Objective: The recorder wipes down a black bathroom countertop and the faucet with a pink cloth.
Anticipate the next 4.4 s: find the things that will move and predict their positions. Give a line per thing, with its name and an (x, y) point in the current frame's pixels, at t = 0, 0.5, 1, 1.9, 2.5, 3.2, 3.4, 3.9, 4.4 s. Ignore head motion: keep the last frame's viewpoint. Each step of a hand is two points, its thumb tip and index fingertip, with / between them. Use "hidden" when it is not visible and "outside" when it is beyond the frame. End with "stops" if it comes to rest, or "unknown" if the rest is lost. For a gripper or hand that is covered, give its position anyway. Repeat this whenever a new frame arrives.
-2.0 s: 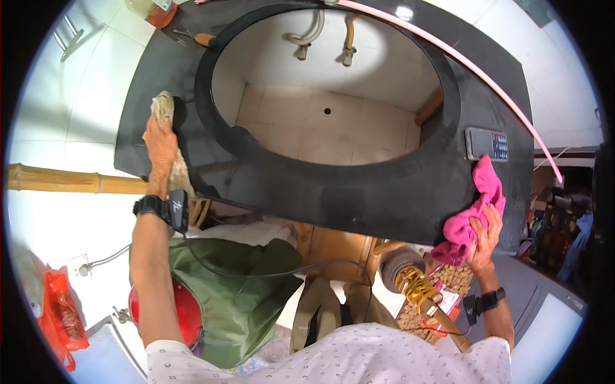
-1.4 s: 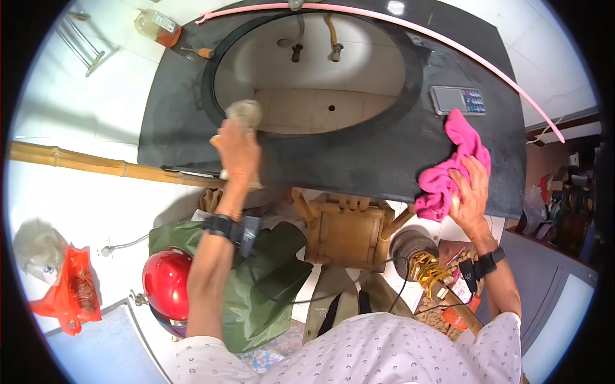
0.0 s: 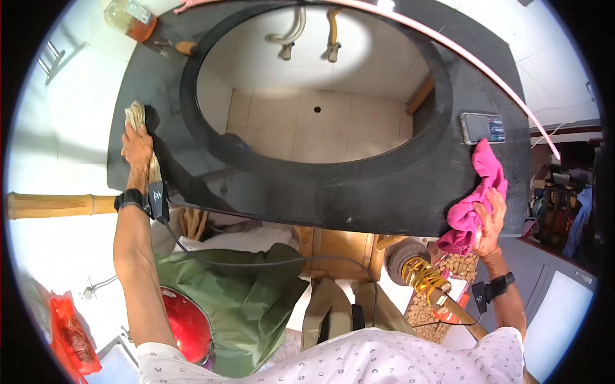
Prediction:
beige rag: (141, 134) (141, 162) (151, 184) stops
small bamboo chair: (338, 253) (338, 253) (354, 251) (373, 273) (381, 286) (379, 305) (382, 309) (378, 326) (355, 342)
left hand: (142, 124)/(126, 121) (164, 159)/(149, 153) (300, 211)/(289, 196) (344, 262)/(342, 250) (387, 308)/(385, 303) (394, 332)/(393, 329) (403, 340)/(402, 336) (384, 365)/(383, 361) (355, 380)/(351, 378)
right hand: (474, 220)/(476, 204) (474, 208)/(473, 189) (475, 209)/(473, 190) (471, 203)/(471, 187) (473, 201)/(472, 185) (475, 195)/(473, 179) (474, 193)/(473, 178) (472, 185)/(471, 169) (475, 169)/(476, 149)

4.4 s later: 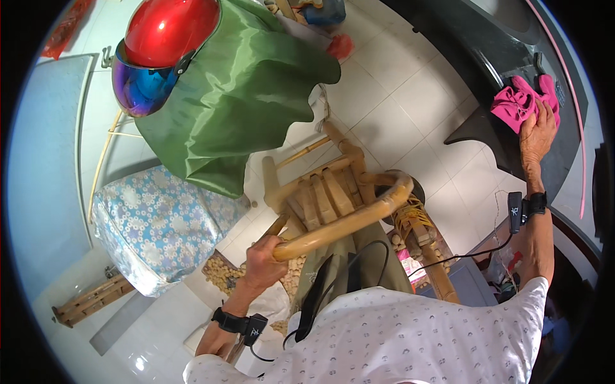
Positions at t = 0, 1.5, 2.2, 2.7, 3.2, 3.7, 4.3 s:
small bamboo chair: (322, 200) (273, 189) (271, 161) stops
left hand: (284, 255)/(283, 245) (192, 210)/(186, 205) (305, 10)/outside outside outside outside outside
right hand: (533, 110)/(539, 97) (529, 119)/(534, 106) (523, 135)/(529, 124) (520, 139)/(524, 133) (518, 134)/(523, 128) (513, 130)/(521, 118) (518, 128)/(523, 116)

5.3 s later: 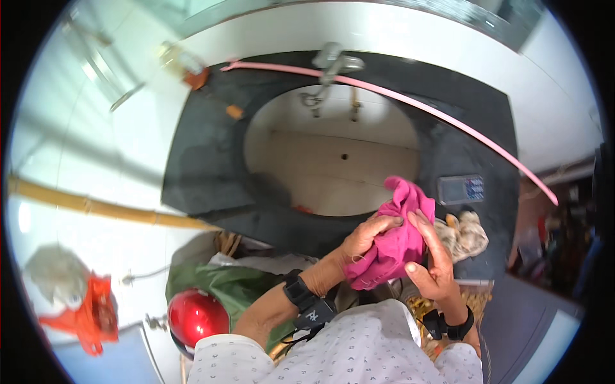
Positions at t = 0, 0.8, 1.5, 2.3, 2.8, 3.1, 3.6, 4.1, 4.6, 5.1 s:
pink cloth: (392, 235) (201, 158) (206, 164) (188, 140) (189, 178) (182, 186) (172, 195) (229, 181) (191, 117) (182, 153)
left hand: (389, 218)/(403, 217) (215, 149)/(204, 145) (224, 166)/(215, 159) (201, 140)/(194, 135) (199, 172)/(187, 176) (190, 178)/(182, 185) (172, 189)/(166, 199) (246, 179)/(231, 175) (202, 115)/(194, 114) (194, 148)/(184, 150)
right hand: (407, 264)/(417, 220) (421, 248)/(419, 229) (422, 250)/(422, 230) (425, 256)/(426, 237) (419, 249)/(421, 230) (419, 249)/(423, 231) (418, 253)/(424, 234) (416, 248)/(419, 228) (419, 256)/(425, 238) (421, 254)/(425, 235)

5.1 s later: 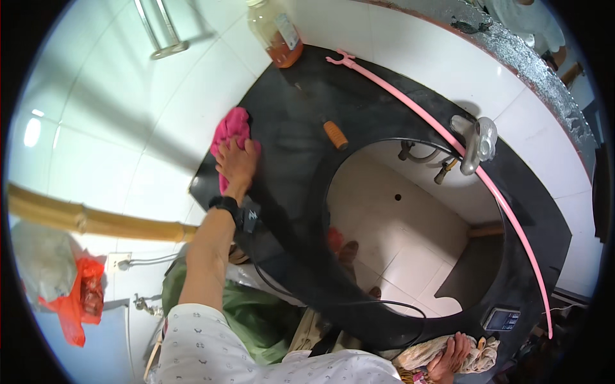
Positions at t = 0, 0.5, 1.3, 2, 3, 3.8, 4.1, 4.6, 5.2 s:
pink cloth: (233, 142) (230, 134) (232, 153) (255, 95) (260, 166) (274, 177) (267, 182) stops
orange-handled screwdriver: (326, 122) (326, 122) (326, 122) (326, 122) (326, 122) (326, 122) (326, 122) (310, 109) (248, 109)
left hand: (250, 142)/(236, 138) (241, 134)/(240, 119) (250, 157)/(244, 149) (273, 102)/(266, 92) (280, 171)/(270, 158) (291, 189)/(280, 172) (331, 154)/(317, 133) (308, 125)/(304, 113) (249, 126)/(248, 113)

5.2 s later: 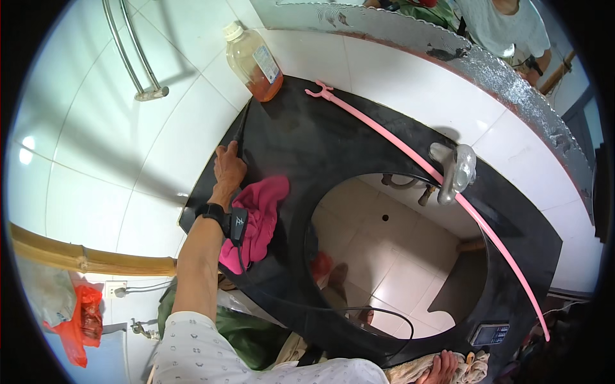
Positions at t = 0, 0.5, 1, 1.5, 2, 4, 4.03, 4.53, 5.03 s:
pink cloth: (255, 219) (278, 190) (296, 109) (324, 177) (329, 141) (306, 152) (306, 152) (305, 145) (396, 138)
long pink forked pole: (458, 198) (458, 198) (458, 198) (458, 198) (458, 198) (417, 273) (417, 274) (427, 280) (427, 280)
left hand: (238, 157)/(236, 144) (288, 194)/(285, 176) (308, 114)/(305, 103) (327, 184)/(330, 168) (335, 148)/(334, 138) (302, 239)/(316, 231) (300, 241)/(314, 233) (303, 157)/(297, 135) (403, 156)/(408, 141)

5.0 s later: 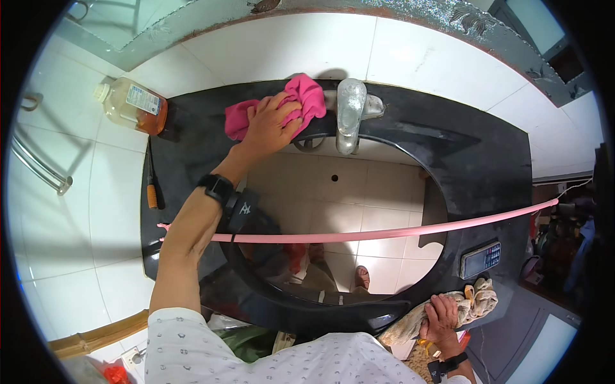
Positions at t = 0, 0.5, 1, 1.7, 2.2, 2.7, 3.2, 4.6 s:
pink cloth: (281, 110) (285, 129) (220, 131) (293, 91) (186, 127) (326, 77) (296, 88) (310, 93)
left hand: (298, 123)/(296, 106) (299, 146)/(299, 128) (229, 131)/(225, 123) (306, 103)/(322, 86) (191, 129)/(195, 118) (315, 70)/(325, 60) (303, 83)/(318, 71) (310, 106)/(304, 81)

